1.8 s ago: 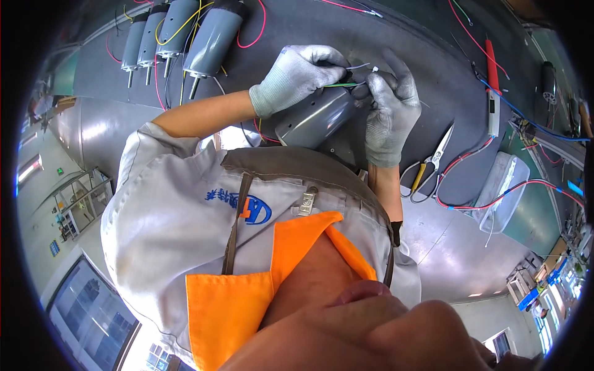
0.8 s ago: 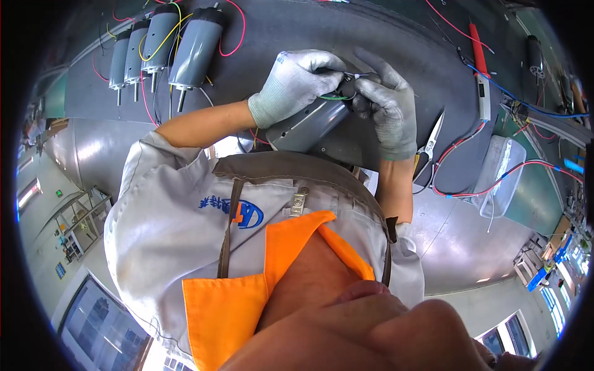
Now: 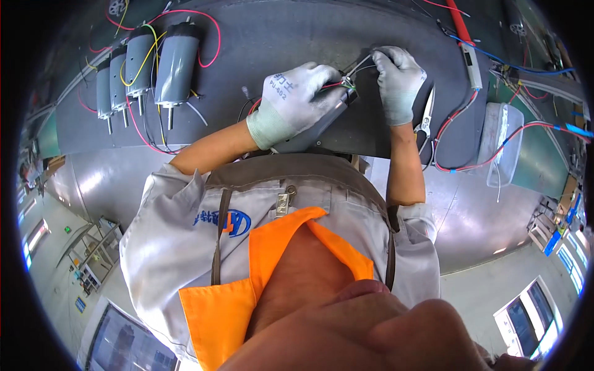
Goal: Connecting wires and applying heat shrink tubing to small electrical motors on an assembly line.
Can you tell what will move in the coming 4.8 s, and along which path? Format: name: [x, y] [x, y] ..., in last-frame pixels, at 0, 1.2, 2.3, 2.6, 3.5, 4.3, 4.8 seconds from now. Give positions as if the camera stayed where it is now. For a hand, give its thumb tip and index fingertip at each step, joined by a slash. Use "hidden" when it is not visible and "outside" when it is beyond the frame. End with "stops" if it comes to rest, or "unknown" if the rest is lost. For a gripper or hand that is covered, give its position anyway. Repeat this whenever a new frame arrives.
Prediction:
grey cylindrical motor with wires: [313, 125] [307, 117] [324, 100] outside hidden hidden outside
scissors with yellow-wrapped handle: [424, 128] [424, 142] [440, 135] stops
red and white test probe: [466, 45] [466, 45] [466, 45] [466, 45] [466, 45] [466, 45] [446, 25]
blue test lead with black clip: [510, 65] [510, 65] [510, 65] [510, 65] [498, 208] [503, 175] [498, 120]
white zip tie: [358, 66] [367, 54] hidden hidden hidden hidden hidden
left hand: [337, 90]/[336, 76] [368, 41]/[371, 52] [309, 107]/[309, 72] outside [389, 60]/[394, 66] [399, 65]/[402, 69] [359, 27]/[377, 33]
right hand: [378, 52]/[379, 51] [407, 164]/[429, 145] [339, 98]/[338, 93] [363, 24]/[380, 7] [383, 123]/[387, 102] [408, 104]/[413, 67] [446, 63]/[465, 42]

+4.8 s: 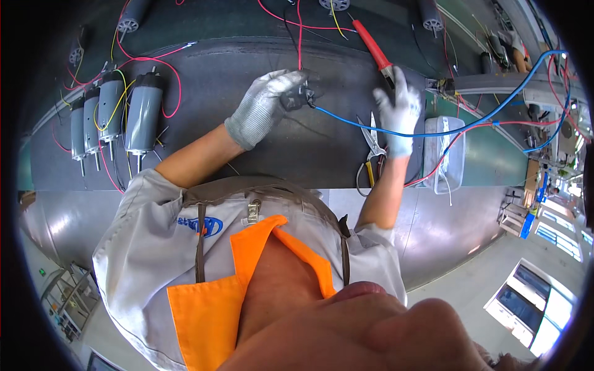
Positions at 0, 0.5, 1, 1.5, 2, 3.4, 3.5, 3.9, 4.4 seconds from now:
grey cylindrical motor with wires: hidden outside outside outside outside [268, 113] [268, 113] [269, 109] [268, 114]
grey cylindrical motor with wires: [133, 14] [133, 14] outside outside [190, 7] [174, 98] [166, 83] [164, 100] [164, 100]
red and white test probe: [379, 58] [367, 55] [402, 72] stops
blue test lead with black clip: [427, 135] [435, 151] [417, 162] [458, 107] stops
left hand: [297, 77]/[313, 79] [297, 75]/[315, 75] [330, 68]/[333, 80] outside [200, 11]/[176, 9] [177, 124]/[157, 91] [174, 101]/[150, 81] [212, 127]/[206, 118] [227, 164]/[230, 151]
right hand: [381, 93]/[397, 71] [383, 76]/[386, 59] [356, 145]/[354, 117] outside [266, 23]/outside [311, 96]/[308, 85] [329, 114]/[326, 107] [282, 80]/[263, 62] [267, 62]/[260, 57]

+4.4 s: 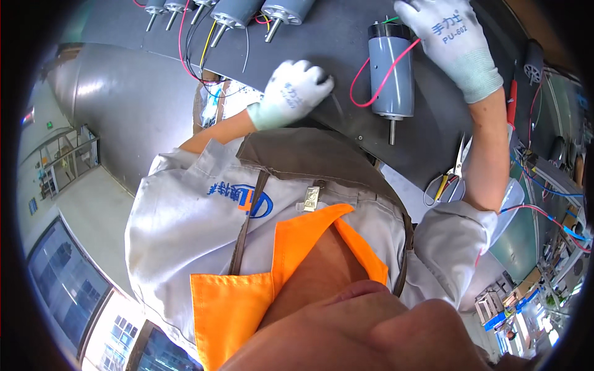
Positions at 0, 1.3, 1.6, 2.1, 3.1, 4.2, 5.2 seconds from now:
grey cylindrical motor with wires: [391, 72] [423, 83] [422, 91] [401, 94] [405, 105] [417, 118] [408, 117]
white zip tie: hidden hidden hidden [398, 89] [443, 78] [445, 102] [434, 93]
left hand: [319, 93]/[329, 83] [434, 58]/[422, 46] [435, 64]/[424, 52] [437, 66]/[412, 52] [441, 79]/[436, 75] [440, 102]/[445, 98] [412, 103]/[425, 99]
right hand: [435, 28]/[430, 20] [362, 59]/[363, 56] [351, 57]/[349, 52] [446, 114]/[454, 104] [464, 94]/[471, 79] [485, 118]/[484, 118] [464, 66]/[456, 61]

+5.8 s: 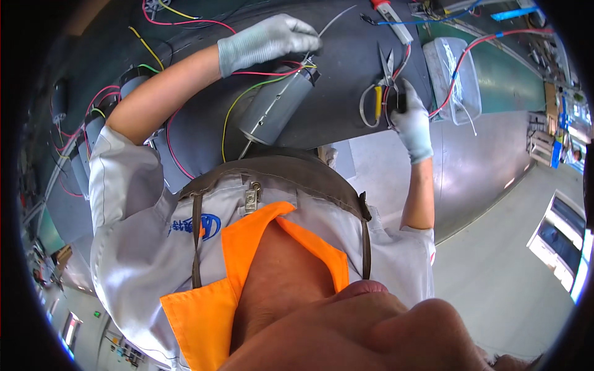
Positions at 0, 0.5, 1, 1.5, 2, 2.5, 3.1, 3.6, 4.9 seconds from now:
grey cylindrical motor with wires: [277, 105] [277, 105] [277, 105] [277, 105] outside hidden hidden hidden outside
scissors with yellow-wrapped handle: [386, 85] [362, 95] [339, 85] [356, 93] stops
blue test lead with black clip: [432, 20] [432, 20] [432, 20] [432, 20] [432, 20] outside [374, 103] [383, 63] [453, 8]
white zip tie: [329, 26] [312, 28] [305, 25] hidden hidden hidden hidden hidden hidden
left hand: [314, 48]/[310, 50] [306, 15]/[316, 22] [292, 12]/[307, 13] [214, 142]/[195, 92] outside [240, 101]/[259, 101] [255, 64]/[275, 63] [250, 65]/[270, 65] [173, 52]/[182, 48]
right hand: [394, 107]/[399, 79] [361, 113]/[353, 79] [338, 107]/[351, 75] [322, 97]/[321, 105] outside [361, 37]/[359, 34] [298, 106]/[293, 68] [318, 79]/[314, 39] [369, 36]/[350, 15]

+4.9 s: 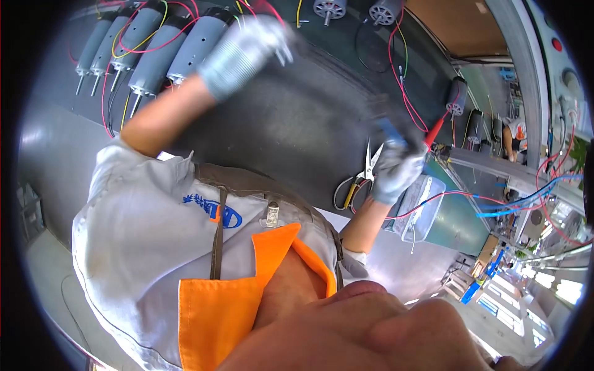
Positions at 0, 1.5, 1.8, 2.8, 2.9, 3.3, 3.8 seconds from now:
grey cylindrical motor with wires: hidden [279, 114] [269, 111] [266, 122] [271, 129] [277, 132] [278, 140]
white zip tie: hidden hidden hidden [441, 242] [414, 214] [286, 94] [322, 98]
left hand: [280, 43]/[283, 46] [280, 83]/[271, 72] [285, 67]/[271, 76] [300, 91]/[271, 94] [305, 91]/[271, 91] [301, 88]/[279, 102] [309, 102]/[309, 102]
right hand: [399, 155]/[396, 131] [335, 100]/[340, 87] [177, 169]/[184, 163] [429, 267]/[425, 259] [426, 252]/[420, 237] [295, 125]/[307, 119] [334, 118]/[333, 103]

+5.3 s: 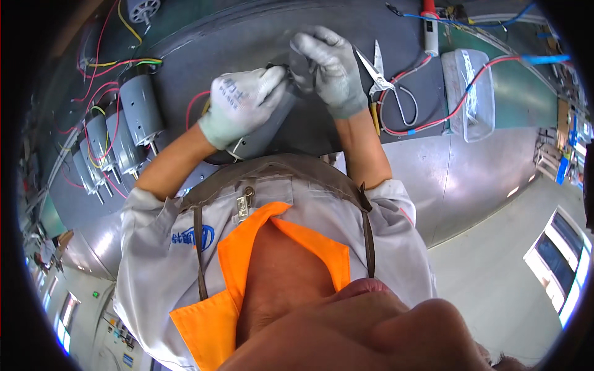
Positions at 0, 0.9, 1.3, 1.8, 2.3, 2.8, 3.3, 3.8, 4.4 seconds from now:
grey cylindrical motor with wires: [263, 128] [263, 121] [265, 118] [265, 118] [265, 118] outside outside outside hidden
scissors with yellow-wrapped handle: [382, 88] [382, 88] [376, 100] [333, 102] [361, 89] stops
blue test lead with black clip: [469, 24] [469, 24] [469, 24] [469, 24] [469, 24] [469, 24] outside [397, 151] [408, 130]
white zip tie: [291, 72] [326, 43] [291, 41] [297, 34] hidden hidden hidden hidden hidden
left hand: [277, 85]/[278, 74] [297, 71]/[301, 66] [268, 40]/[288, 38] [279, 21]/[294, 23] [220, 154]/[210, 106] outside [232, 105]/[242, 97] [242, 93]/[253, 90] [253, 73]/[270, 68]
right hand: [308, 39]/[299, 43] [394, 103]/[406, 76] [386, 123]/[378, 86] [327, 129]/[333, 86] [310, 120]/[315, 113] [251, 6]/outside [392, 5]/[392, 2] [307, 104]/[302, 77] [293, 104]/[278, 63]

